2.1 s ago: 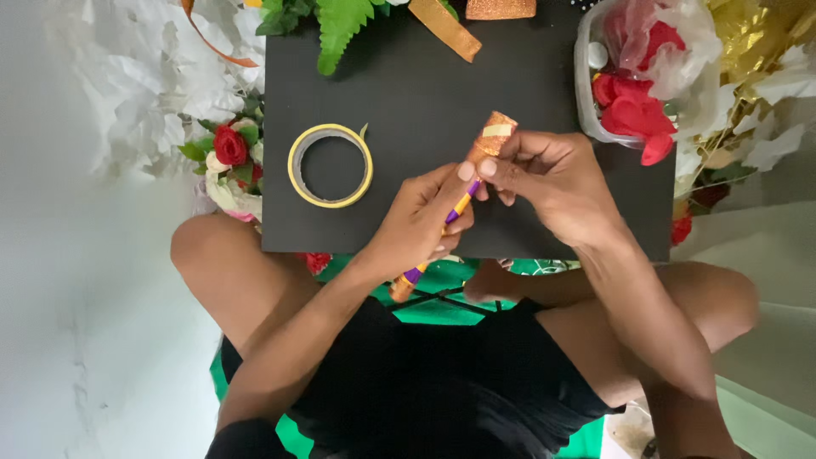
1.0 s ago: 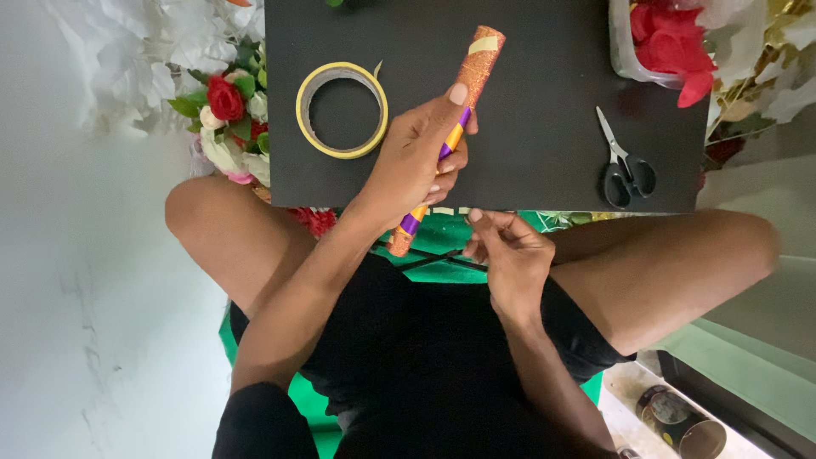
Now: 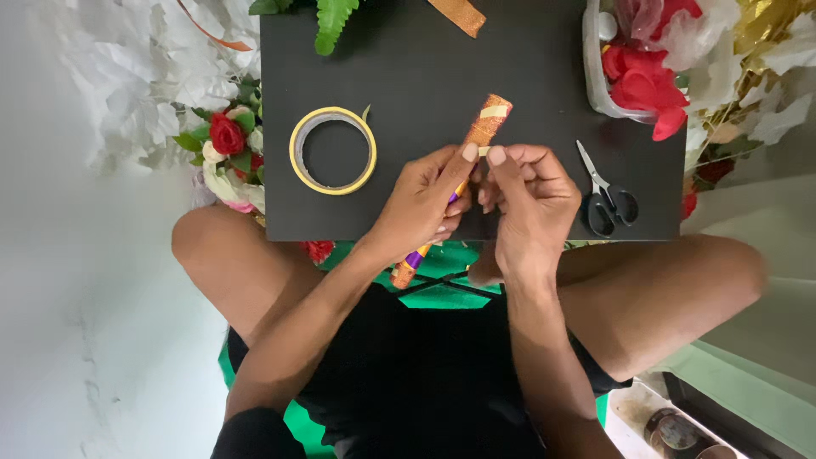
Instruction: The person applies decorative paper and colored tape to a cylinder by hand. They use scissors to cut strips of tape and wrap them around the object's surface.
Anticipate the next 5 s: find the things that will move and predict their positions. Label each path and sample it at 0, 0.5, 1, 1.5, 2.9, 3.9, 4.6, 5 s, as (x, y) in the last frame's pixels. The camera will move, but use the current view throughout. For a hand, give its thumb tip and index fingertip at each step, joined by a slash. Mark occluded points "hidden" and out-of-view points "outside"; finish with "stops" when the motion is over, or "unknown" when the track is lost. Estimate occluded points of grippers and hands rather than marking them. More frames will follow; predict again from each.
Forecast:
purple and orange striped cylinder: (453, 191) (456, 193) (457, 192) (459, 202) (462, 237) (384, 176) (388, 175) (409, 173)
copper glitter ribbon strip: (459, 13) (459, 13) (459, 13) (459, 13) (459, 13) (457, 77) (444, 81) (481, 127)
small pale yellow tape piece: (483, 150) hidden hidden hidden (380, 277) (355, 246) (360, 247) (380, 248)
left hand: (472, 145)/(478, 175) (478, 148)/(481, 179) (490, 156)/(492, 177) (477, 156)/(489, 184) (446, 183)/(495, 192) (374, 90)/(421, 138) (384, 94)/(428, 137) (410, 107)/(446, 141)
right hand: (495, 150)/(499, 159) (488, 146)/(495, 155) (492, 152)/(496, 162) (494, 156)/(501, 146) (575, 181)/(552, 175) (492, 111)/(487, 103) (453, 87)/(461, 80) (469, 118)/(480, 78)

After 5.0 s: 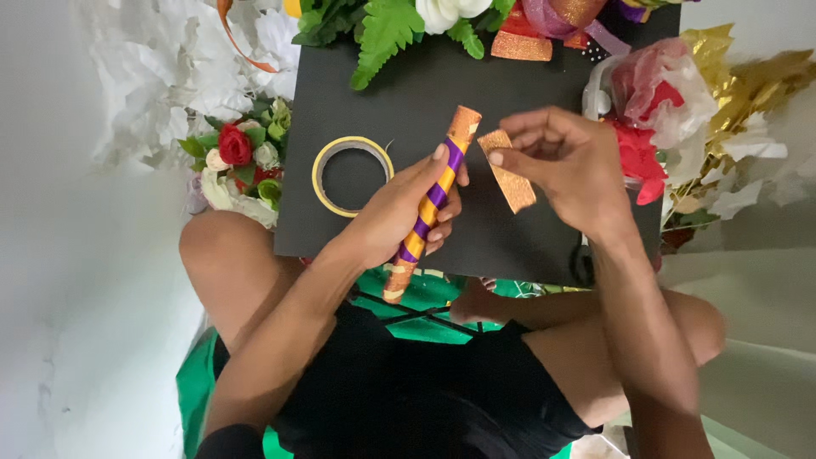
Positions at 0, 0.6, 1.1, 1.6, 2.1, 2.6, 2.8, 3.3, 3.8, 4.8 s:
purple and orange striped cylinder: (431, 204) (453, 210) (458, 227) (459, 250) (455, 217) (463, 224) (462, 226) (459, 227) (458, 227) (413, 219)
copper glitter ribbon strip: (507, 172) (509, 212) (560, 219) (583, 217) (557, 210) (514, 219) (516, 221) (514, 217) (508, 213) (475, 203)
left hand: (443, 146)/(468, 180) (480, 177)/(486, 206) (487, 193)/(508, 218) (504, 229)/(500, 256) (481, 177)/(505, 188) (492, 181)/(479, 221) (492, 185)/(474, 225) (496, 182)/(488, 229) (507, 204)/(490, 234) (468, 203)/(462, 226)
right hand: (489, 163)/(502, 129) (492, 194)/(497, 188) (551, 201)/(551, 174) (578, 197)/(574, 176) (557, 197)/(567, 151) (509, 199)/(511, 198) (507, 201)/(511, 204) (506, 193)/(514, 206) (507, 199)/(510, 157) (444, 295)/(448, 287)

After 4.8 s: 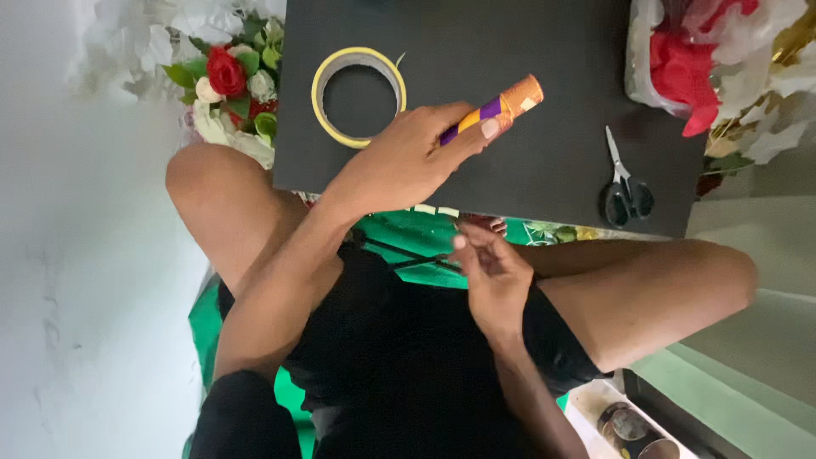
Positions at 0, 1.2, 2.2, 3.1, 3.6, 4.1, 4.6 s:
purple and orange striped cylinder: (427, 147) (442, 180) (446, 178) (448, 178) (452, 176) (475, 147) (480, 146)
copper glitter ribbon strip: (501, 125) (519, 166) (518, 166) (520, 167) (525, 164) (524, 118) (532, 114)
small pale yellow tape piece: (447, 212) (522, 154) (515, 150) (513, 150) (518, 149) (511, 89) (509, 92)
left hand: (494, 124)/(482, 156) (511, 167)/(469, 184) (513, 168)/(477, 190) (513, 166)/(478, 191) (517, 166)/(492, 183) (513, 103)/(506, 141) (504, 89)/(507, 139)
right hand: (456, 239)/(461, 230) (530, 166)/(534, 159) (517, 163)/(518, 158) (513, 169)/(504, 149) (523, 168)/(509, 143) (516, 133)/(520, 123) (523, 114)/(525, 122)

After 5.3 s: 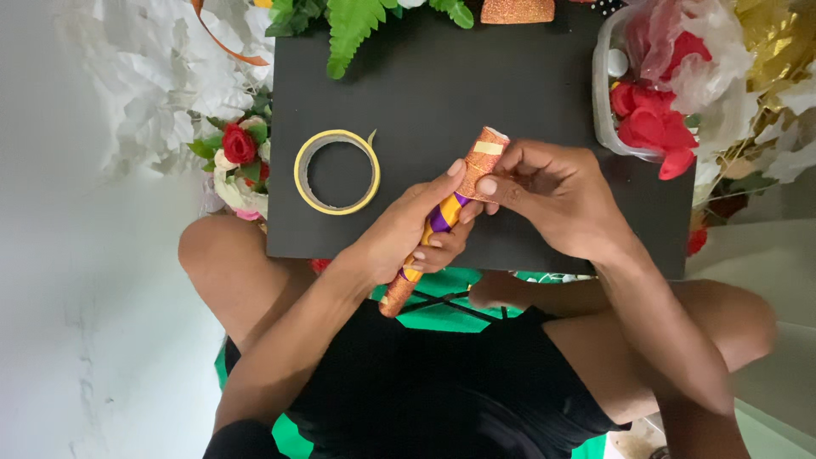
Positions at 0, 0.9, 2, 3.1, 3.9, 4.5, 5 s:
right hand: (474, 184)/(478, 189) (490, 179)/(487, 190) (481, 187)/(478, 189) (483, 172)/(483, 183) (477, 180)/(471, 178) (478, 176)/(477, 183) (489, 172)/(489, 186)

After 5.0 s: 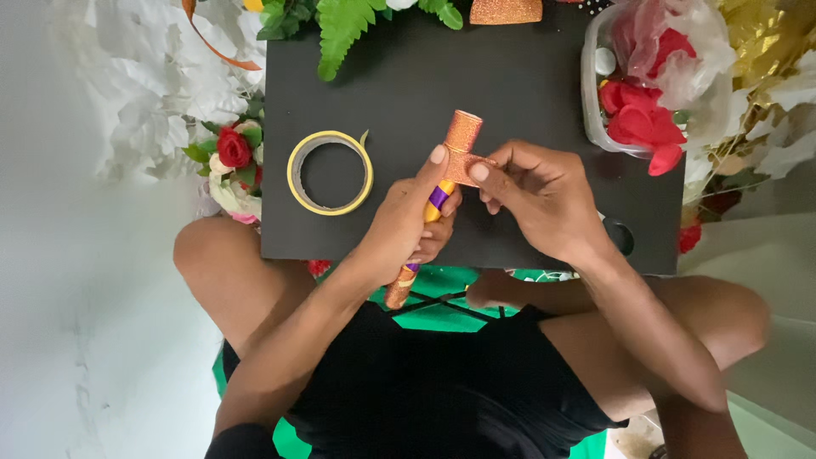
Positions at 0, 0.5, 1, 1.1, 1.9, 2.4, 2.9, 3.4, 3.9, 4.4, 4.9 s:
purple and orange striped cylinder: (432, 209) (435, 213) (439, 219) (440, 220) (438, 212) (440, 216) (443, 220) (442, 225) (453, 222) (451, 221) (429, 214)
copper glitter ribbon strip: (468, 168) (466, 170) (467, 177) (467, 177) (465, 169) (465, 173) (468, 179) (466, 181) (474, 179) (475, 173) (454, 155)
left hand: (437, 145)/(449, 211) (437, 146)/(448, 215) (440, 150)/(447, 224) (442, 150)/(453, 227) (444, 153)/(457, 211) (444, 152)/(457, 214) (448, 155)/(459, 220) (445, 157)/(453, 223) (460, 165)/(481, 209) (463, 174)/(489, 200) (440, 158)/(461, 200)
right hand: (479, 170)/(479, 184) (476, 169)/(476, 185) (472, 178)/(468, 189) (475, 178)/(473, 190) (477, 170)/(478, 182) (478, 169)/(479, 182) (477, 176)/(481, 193) (472, 181)/(480, 176) (473, 176)/(481, 189) (471, 172)/(481, 184) (488, 185)/(481, 189)

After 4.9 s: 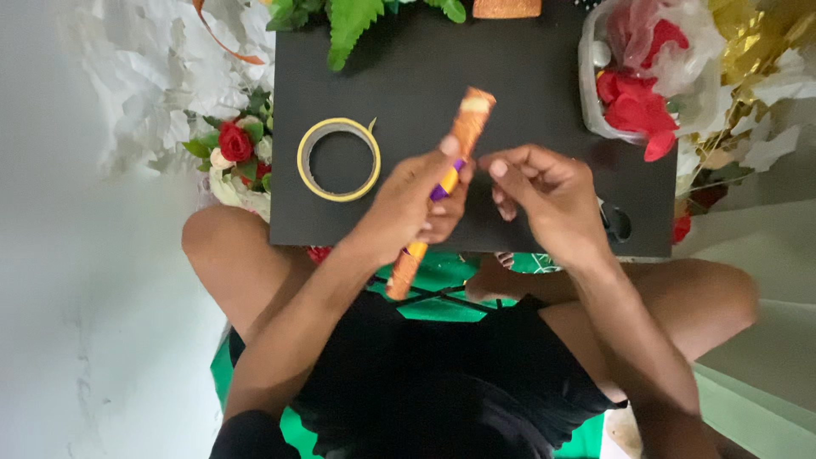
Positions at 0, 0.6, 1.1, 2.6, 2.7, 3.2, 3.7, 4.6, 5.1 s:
purple and orange striped cylinder: (440, 194) (382, 177) (390, 184) (451, 209) (452, 209) (451, 210) (457, 212) (461, 215) (466, 217)
copper glitter ribbon strip: (464, 136) (392, 125) (405, 131) (477, 160) (478, 160) (480, 162) (484, 168) (494, 174) (497, 171)
small pale yellow tape piece: hidden (408, 250) (406, 250) (485, 165) (486, 165) hidden hidden hidden hidden
left hand: (451, 139)/(471, 181) (380, 122)/(404, 166) (388, 128)/(419, 170) (476, 166)/(481, 192) (476, 168)/(482, 192) (480, 173)/(481, 202) (493, 175)/(493, 200) (485, 166)/(486, 207) (486, 154)/(498, 205)
right hand: (495, 167)/(488, 171) (421, 256)/(418, 260) (417, 254)/(416, 261) (492, 162)/(494, 171) (493, 163)/(493, 171) (494, 166)/(497, 176) (499, 173)/(501, 183) (500, 176)/(499, 170) (508, 190)/(497, 194)

